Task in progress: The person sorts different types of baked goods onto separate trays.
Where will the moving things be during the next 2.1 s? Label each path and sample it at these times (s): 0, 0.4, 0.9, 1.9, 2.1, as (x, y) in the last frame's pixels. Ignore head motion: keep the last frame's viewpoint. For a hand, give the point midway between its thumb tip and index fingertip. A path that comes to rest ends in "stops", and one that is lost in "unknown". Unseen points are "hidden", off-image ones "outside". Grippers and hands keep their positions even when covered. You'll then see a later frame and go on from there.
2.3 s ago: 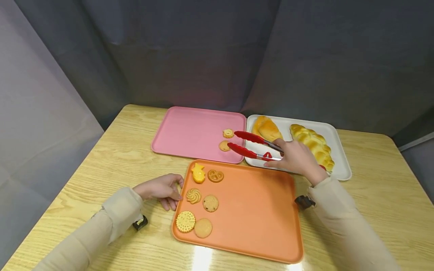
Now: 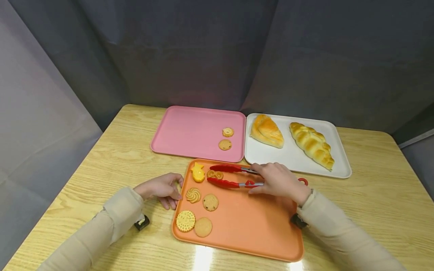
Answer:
red-tipped metal tongs: (251, 178) (252, 175) (253, 165) (255, 139) (256, 136)
brown pretzel-shaped cookie: (216, 175) (216, 172) (216, 160) (224, 133) (225, 130)
right hand: (256, 183) (256, 179) (257, 169) (261, 144) (261, 141)

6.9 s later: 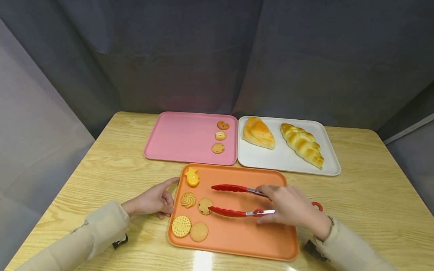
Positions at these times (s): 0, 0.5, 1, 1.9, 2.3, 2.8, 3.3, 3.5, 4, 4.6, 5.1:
red-tipped metal tongs: (258, 203) (252, 206) (248, 206) (251, 198) (251, 189) (251, 178) (248, 166) (246, 161) (239, 153) (232, 152) (232, 152)
round chocolate chip cookie: (205, 206) (205, 206) (205, 206) (209, 197) (209, 188) (211, 175) (210, 162) (208, 158) (204, 151) (200, 150) (200, 152)
right hand: (261, 205) (255, 209) (253, 209) (255, 202) (256, 193) (256, 180) (253, 169) (251, 165) (244, 158) (237, 155) (237, 156)

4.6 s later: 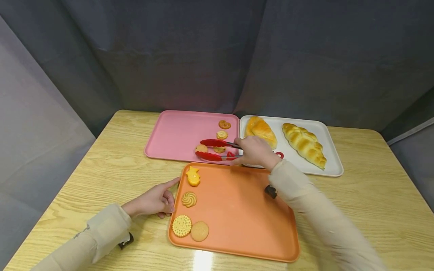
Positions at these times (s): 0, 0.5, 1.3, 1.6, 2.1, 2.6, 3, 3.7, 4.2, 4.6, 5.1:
red-tipped metal tongs: (233, 151) (233, 151) (244, 167) (243, 173) (233, 178) (228, 177) (229, 176) (231, 158) (233, 143) (232, 140) (231, 140)
yellow pineapple-shaped pastry: (193, 177) (193, 177) (193, 177) (193, 177) (193, 177) (193, 175) (193, 174) (196, 154) (201, 138) (204, 134) (205, 136)
right hand: (239, 155) (238, 155) (249, 170) (248, 176) (237, 181) (235, 183) (235, 181) (238, 164) (240, 149) (239, 146) (237, 146)

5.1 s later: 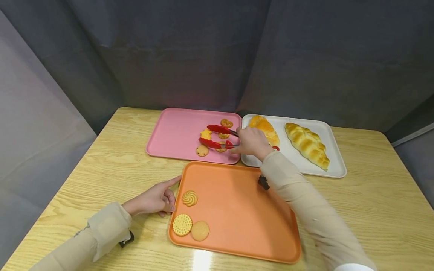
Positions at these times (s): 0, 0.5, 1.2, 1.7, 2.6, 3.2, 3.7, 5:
red-tipped metal tongs: (233, 139) (234, 140) (242, 155) (244, 173) (246, 194) (237, 196) (231, 196) (240, 177)
swirl butter cookie: (190, 198) (190, 198) (190, 198) (190, 198) (190, 198) (190, 198) (188, 197) (198, 175)
right hand: (239, 145) (242, 146) (249, 163) (251, 177) (250, 198) (242, 199) (237, 200) (245, 181)

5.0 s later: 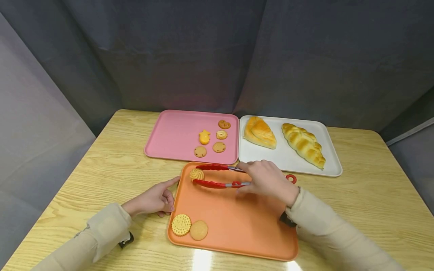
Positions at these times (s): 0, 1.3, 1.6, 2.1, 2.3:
red-tipped metal tongs: (237, 177) (241, 135) (241, 130) (241, 124) hidden
swirl butter cookie: (197, 175) (204, 128) (206, 122) (208, 116) hidden
right hand: (243, 181) (247, 143) (246, 136) (245, 129) unknown

